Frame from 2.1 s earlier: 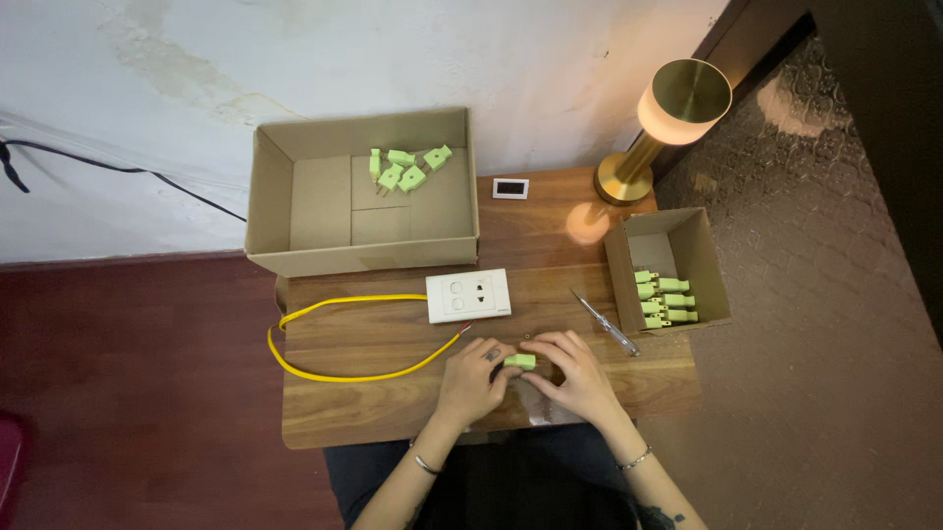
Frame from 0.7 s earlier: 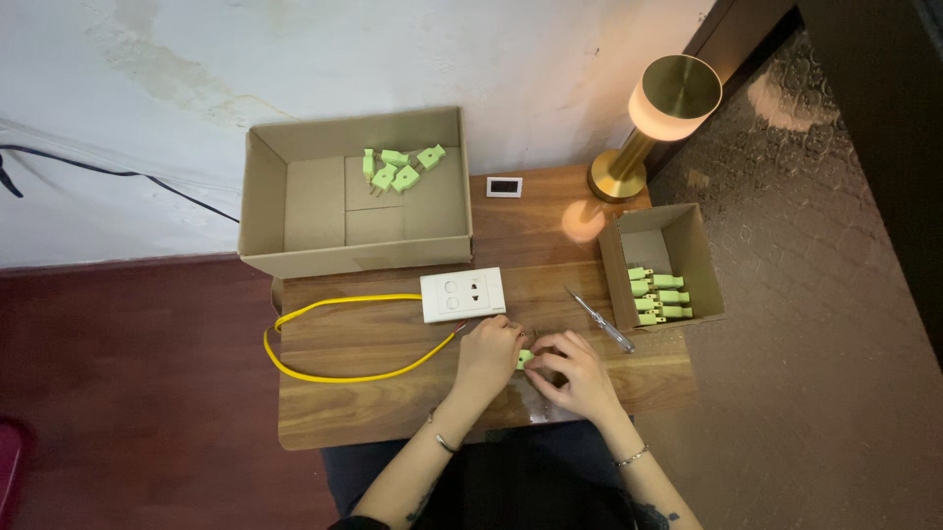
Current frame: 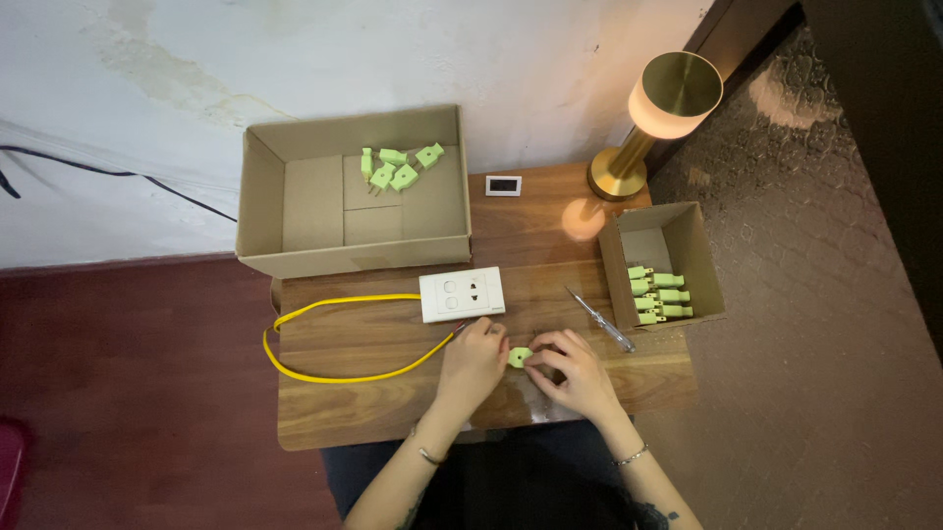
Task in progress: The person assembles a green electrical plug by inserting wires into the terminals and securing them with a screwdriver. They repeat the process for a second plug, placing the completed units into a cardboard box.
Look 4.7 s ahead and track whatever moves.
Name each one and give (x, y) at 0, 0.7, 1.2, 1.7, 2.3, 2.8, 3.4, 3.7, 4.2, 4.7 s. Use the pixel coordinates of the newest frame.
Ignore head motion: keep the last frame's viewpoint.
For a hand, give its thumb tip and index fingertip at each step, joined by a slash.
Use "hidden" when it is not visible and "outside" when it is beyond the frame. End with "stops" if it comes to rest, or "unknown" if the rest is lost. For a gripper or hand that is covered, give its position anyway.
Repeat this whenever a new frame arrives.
left hand: (503, 345)/(498, 341) (489, 357)/(487, 347) (496, 358)/(493, 352) (516, 364)/(511, 360) (518, 367)/(513, 361) (518, 374)/(513, 361) (517, 368)/(515, 359) (519, 357)/(511, 348) (501, 336)/(496, 348) (513, 337)/(503, 350)
right hand: (528, 370)/(530, 367) (528, 369)/(530, 366) (529, 368)/(529, 358) (528, 368)/(530, 355) (530, 367)/(530, 356) (529, 368)/(530, 357) (550, 337)/(544, 331) (537, 336)/(538, 327) (543, 334)/(544, 334) (527, 348)/(526, 347)

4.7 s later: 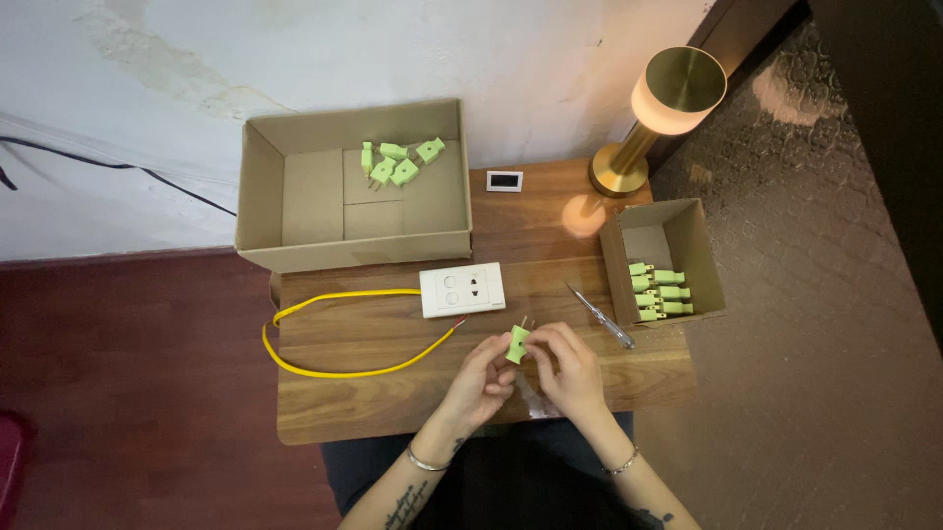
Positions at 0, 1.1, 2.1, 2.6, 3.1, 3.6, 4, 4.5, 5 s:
clear-handled screwdriver: (603, 318) (603, 318) (579, 335) (560, 352) (554, 362) stops
right hand: (528, 346)/(527, 345) (530, 346)/(539, 328) (584, 352)/(588, 340) (573, 366)/(570, 351) (562, 370)/(559, 359) (561, 369)/(559, 358) (560, 370)/(558, 358) (555, 371)/(560, 361) (569, 375)/(573, 364)

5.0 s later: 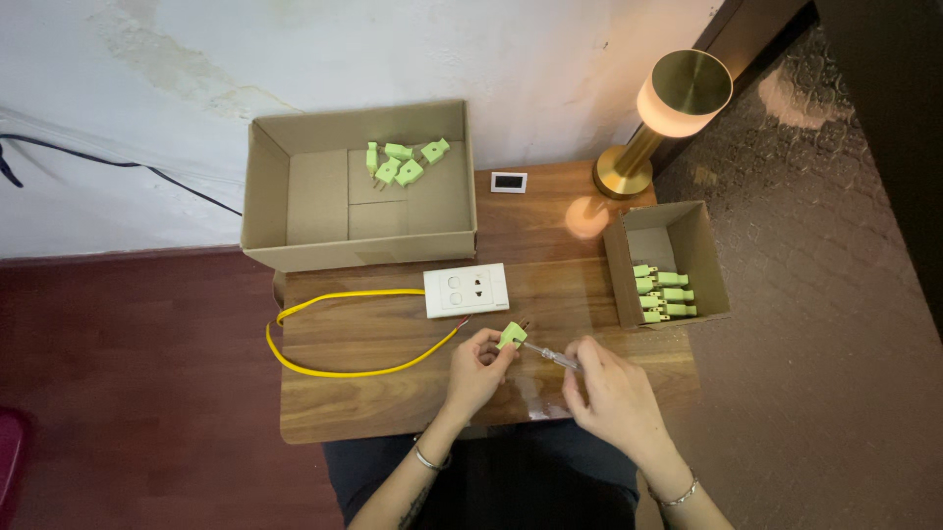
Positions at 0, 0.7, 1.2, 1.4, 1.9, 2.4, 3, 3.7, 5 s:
right hand: (570, 375)/(575, 364) (561, 369)/(560, 361) (552, 360)/(570, 371) (560, 372)/(558, 359) (551, 370)/(561, 365) (554, 358)/(570, 370) (564, 365)/(569, 362) stops

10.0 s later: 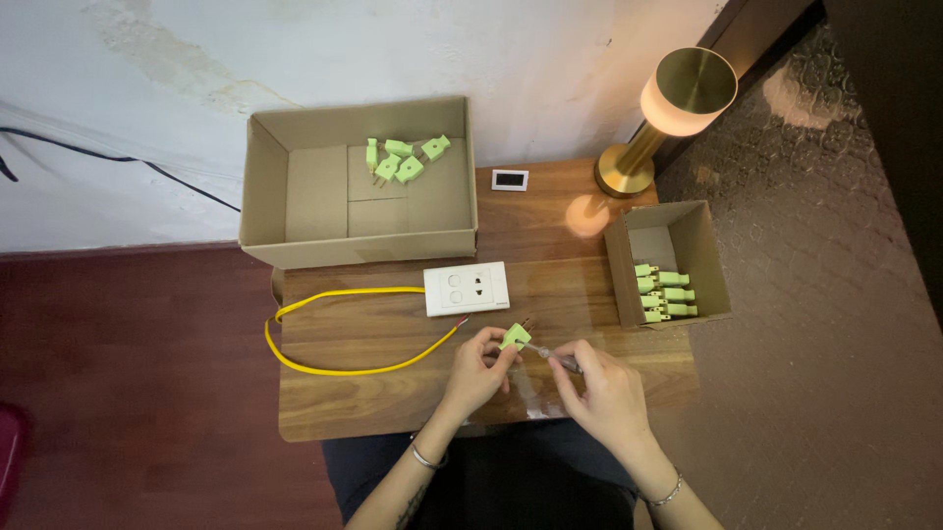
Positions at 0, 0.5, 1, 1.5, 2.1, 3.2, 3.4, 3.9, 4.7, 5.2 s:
light green electrical plug: (516, 337) (515, 337) (512, 338) (513, 337) (513, 338) (512, 334) (512, 336) (524, 342) (685, 260) hidden
clear-handled screwdriver: (554, 356) (553, 358) (551, 358) (552, 359) (553, 359) (557, 352) (566, 321) (550, 327) (545, 319) (545, 319)
left hand: (515, 347)/(513, 344) (514, 347)/(513, 343) (511, 346)/(511, 341) (511, 344)/(513, 340) (512, 346)/(515, 341) (512, 343)/(511, 340) (510, 345)/(510, 337) (517, 352)/(517, 336) (639, 368)/(658, 344) (634, 336)/(647, 333)
right hand: (555, 363)/(562, 360) (556, 374)/(562, 364) (551, 367)/(560, 361) (546, 366)/(558, 362) (552, 369)/(562, 362) (560, 360)/(568, 360) (568, 343)/(579, 338) (554, 356)/(559, 347) (686, 263)/(693, 249) (664, 265)/(655, 260)

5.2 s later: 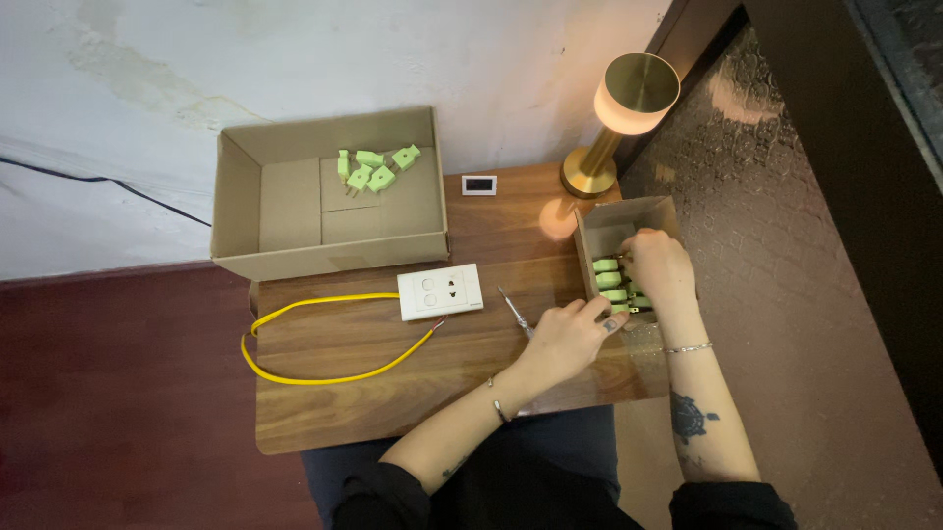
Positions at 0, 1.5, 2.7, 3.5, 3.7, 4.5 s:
light green electrical plug: (343, 165) (343, 165) (342, 161) (410, 255) (458, 311) (485, 333)
left hand: (603, 327)/(615, 324) (594, 345)/(614, 337) (358, 193)/(356, 178) (417, 264)/(418, 242) (463, 326)/(464, 294) (483, 342)/(485, 321)
right hand: (631, 260)/(623, 255) (635, 267)/(610, 244) (535, 325)/(528, 311) (527, 329)/(523, 315) stops

